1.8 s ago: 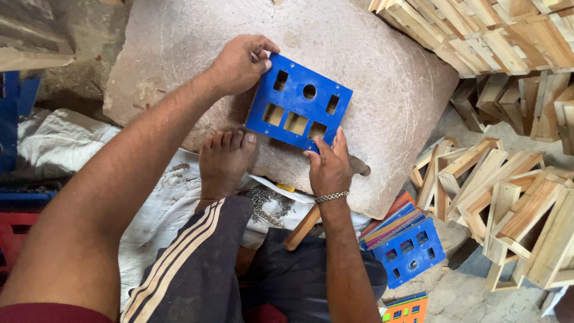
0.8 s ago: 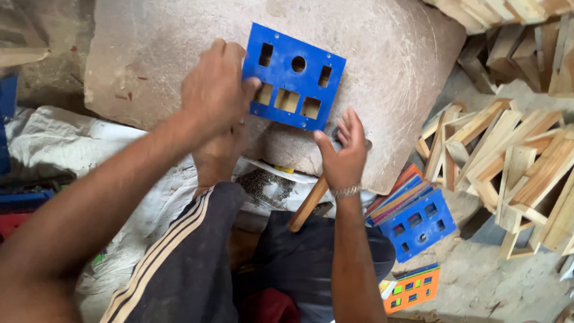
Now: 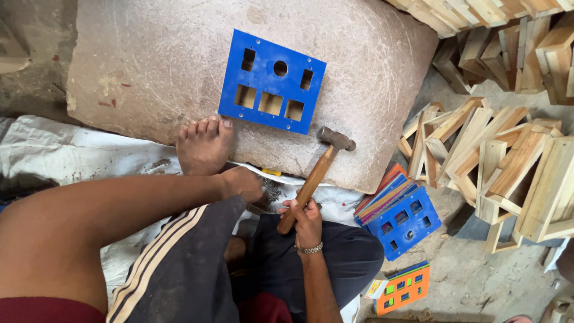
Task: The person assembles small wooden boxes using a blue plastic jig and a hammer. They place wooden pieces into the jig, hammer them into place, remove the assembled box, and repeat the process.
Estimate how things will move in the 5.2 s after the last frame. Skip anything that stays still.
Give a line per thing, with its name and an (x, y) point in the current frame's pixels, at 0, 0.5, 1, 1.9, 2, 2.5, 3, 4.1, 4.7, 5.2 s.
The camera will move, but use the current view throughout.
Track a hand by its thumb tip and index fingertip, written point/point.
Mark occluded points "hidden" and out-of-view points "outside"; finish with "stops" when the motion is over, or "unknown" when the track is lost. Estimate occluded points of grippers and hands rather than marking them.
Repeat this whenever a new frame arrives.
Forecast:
ball-peen hammer with wooden handle: (314, 178) (313, 179) (314, 178) (318, 178) (322, 166) (317, 113) (319, 106) (346, 108) (315, 114) (322, 187)
left hand: (249, 199)/(251, 193) (295, 121)/(294, 123) (304, 55)/(308, 53) (304, 59)/(304, 61) (302, 60)/(303, 63) (297, 59)/(298, 27) (297, 58)/(293, 29) (285, 51)/(286, 29) (286, 52)/(290, 31) (278, 198)/(302, 181)
right hand: (294, 202)/(296, 193) (293, 202)/(294, 194) (293, 201)/(295, 191) (304, 196)/(311, 179) (306, 190)/(325, 169) (311, 145)/(333, 119) (311, 143)/(332, 117) (325, 144)/(356, 126) (306, 146)/(327, 122) (318, 198)/(334, 178)

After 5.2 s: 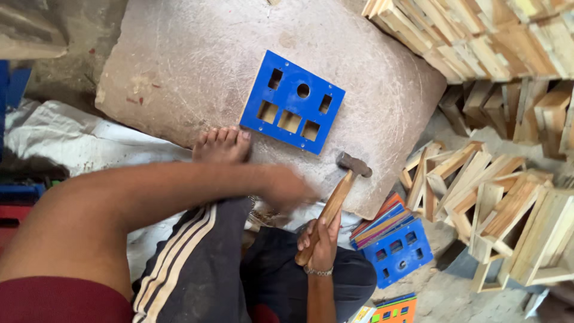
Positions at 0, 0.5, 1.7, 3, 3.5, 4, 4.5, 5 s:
wooden box with blue cut-out plate: (292, 102) (292, 102) (292, 102) (292, 102) (292, 102) (292, 102) (292, 102) (293, 114)
ball-peen hammer with wooden handle: (332, 208) (331, 209) (330, 208) (309, 112) (322, 118) (311, 118) (311, 124) (329, 206)
left hand: (285, 214)/(309, 200) (252, 213)/(252, 208) (288, 66)/(290, 65) (282, 65)/(280, 36) (281, 69)/(279, 33) (268, 60)/(271, 35) (270, 58)/(271, 34) (298, 91)/(294, 72)
right hand: (323, 218)/(339, 201) (320, 219)/(337, 203) (321, 220)/(337, 202) (297, 147)/(317, 117) (305, 147)/(331, 114) (295, 148)/(316, 118) (297, 154)/(317, 127) (308, 221)/(337, 202)

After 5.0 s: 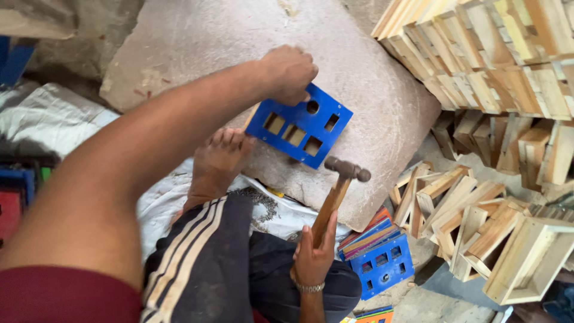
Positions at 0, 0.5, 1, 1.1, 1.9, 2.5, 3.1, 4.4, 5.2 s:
wooden box with blue cut-out plate: (299, 121) (309, 148) (308, 142) (309, 124) (289, 113) (312, 121) (311, 118) (300, 118) (300, 118)
ball-peen hammer with wooden handle: (327, 214) (342, 235) (346, 216) (348, 229) (306, 241) (357, 237) (362, 220) (313, 227) (313, 226)
left hand: (305, 99)/(302, 81) (291, 151)/(302, 121) (294, 145)/(300, 116) (301, 139)/(295, 107) (304, 98)/(305, 78) (311, 134)/(307, 112) (308, 141)/(308, 106) (267, 219)/(268, 218) (335, 101)/(334, 102)
right hand: (305, 227)/(335, 210) (315, 257)/(343, 240) (321, 244)/(353, 220) (321, 249)/(354, 229) (292, 253)/(318, 233) (328, 255)/(362, 238) (334, 230)/(373, 217) (302, 231)/(306, 224) (308, 235)/(311, 223)

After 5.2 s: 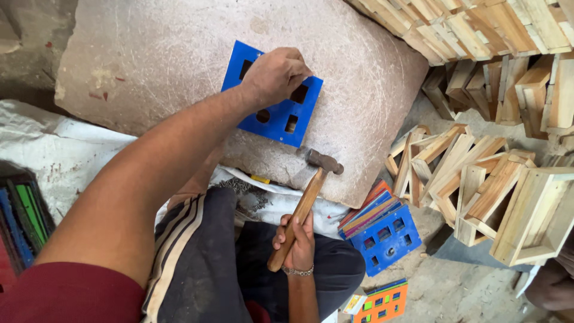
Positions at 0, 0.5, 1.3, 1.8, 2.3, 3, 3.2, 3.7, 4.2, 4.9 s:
ball-peen hammer with wooden handle: (302, 209) (321, 171) (325, 130) (330, 137) (322, 126) (316, 205) (313, 210) (313, 210) (314, 208) (302, 180)
left hand: (305, 76)/(305, 77) (305, 76)/(305, 80) (299, 78)/(299, 51) (297, 78)/(298, 46) (289, 70)/(292, 52) (308, 101)/(311, 87) (253, 223)/(255, 219) (255, 213)/(253, 209) (259, 53)/(266, 51) (263, 59)/(265, 60)
right hand: (297, 218)/(300, 206) (306, 185)/(335, 165) (308, 157)/(332, 133) (312, 160)/(341, 136) (306, 152)/(330, 127) (303, 210)/(326, 192) (311, 218)/(312, 202) (312, 218)/(301, 205) (315, 219)/(303, 200) (286, 201)/(314, 176)

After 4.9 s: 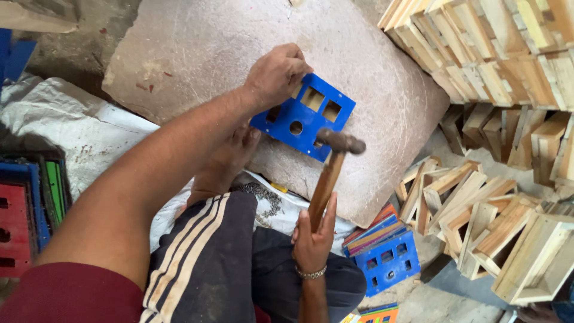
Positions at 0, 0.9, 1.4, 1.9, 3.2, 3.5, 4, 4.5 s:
wooden box with blue cut-out plate: (303, 110) (303, 110) (303, 110) (303, 110) (312, 106) (336, 130) (337, 125) (334, 80)
ball-peen hammer with wooden handle: (323, 193) (328, 121) (412, 129) (350, 125) (326, 235) (330, 236) (364, 208) (336, 232)
left hand: (305, 72)/(306, 73) (299, 71)/(297, 43) (291, 69)/(294, 41) (291, 67)/(293, 44) (300, 153)/(363, 102) (330, 173)/(355, 99) (327, 170)/(351, 102) (309, 139)/(321, 82)
right hand: (305, 211)/(335, 191) (309, 154)/(334, 127) (356, 170)/(403, 151) (320, 159)/(351, 139) (309, 239)/(339, 228) (313, 245)/(343, 230) (339, 250)/(374, 228) (325, 242)/(349, 224)

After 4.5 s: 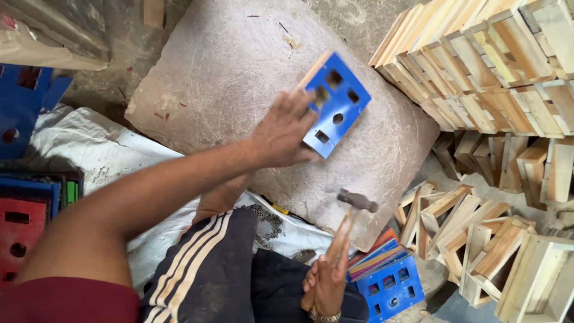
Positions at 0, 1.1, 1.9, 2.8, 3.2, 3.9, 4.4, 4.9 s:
wooden box with blue cut-out plate: (330, 104) outside hidden hidden hidden hidden hidden hidden
ball-peen hammer with wooden handle: (336, 247) (334, 240) (341, 191) (324, 240) (326, 239) (378, 201) (329, 240) (385, 227)
open plain wooden box: (539, 281) (539, 281) (541, 279) (303, 131) (330, 130) (336, 139) (334, 126) (349, 138)
left hand: (309, 156)/(319, 105) outside (502, 251)/(510, 255) (307, 135)/(305, 112) (319, 126)/(323, 109) (320, 130)/(327, 117) (306, 133)/(300, 80) (307, 131)/(313, 122)
right hand: (326, 256)/(349, 239) (321, 252)/(341, 239) (309, 246)/(324, 232) (321, 249)/(333, 231) (322, 247)/(336, 229) (355, 220)/(385, 201) (309, 262)/(334, 241) (339, 234)/(370, 223)

